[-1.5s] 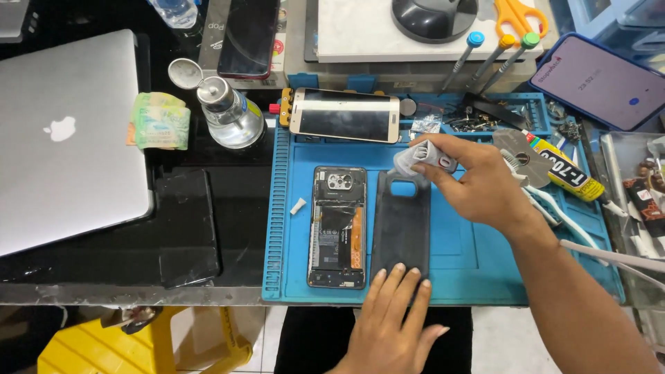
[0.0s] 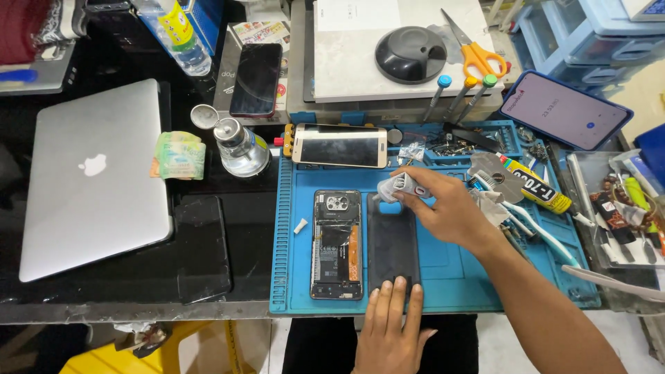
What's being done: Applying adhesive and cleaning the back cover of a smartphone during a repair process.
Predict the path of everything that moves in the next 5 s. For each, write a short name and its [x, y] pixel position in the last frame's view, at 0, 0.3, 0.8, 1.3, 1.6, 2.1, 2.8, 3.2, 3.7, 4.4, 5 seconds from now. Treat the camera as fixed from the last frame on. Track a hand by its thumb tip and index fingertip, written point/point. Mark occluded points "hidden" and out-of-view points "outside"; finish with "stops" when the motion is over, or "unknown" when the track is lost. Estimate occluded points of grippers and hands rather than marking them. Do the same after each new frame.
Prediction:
white and silver glue tube: [401, 185] [397, 188] [390, 192] [387, 192] [387, 193] [388, 196] [388, 197] [387, 202] [388, 201] [387, 196] [390, 194]
left hand: [437, 327]/[419, 288] [437, 326]/[419, 288] [434, 324]/[420, 288] [432, 324]/[420, 288] [431, 323]/[420, 288] [430, 317]/[420, 288] stops
right hand: [398, 196]/[394, 174] [397, 198]/[390, 177] [395, 200]/[385, 182] [397, 198]/[384, 184] [397, 199]/[383, 185] [398, 199]/[384, 188] [398, 201]/[385, 188] [395, 204]/[382, 194] [396, 204]/[384, 194] [397, 200]/[384, 190] [398, 199]/[387, 188]

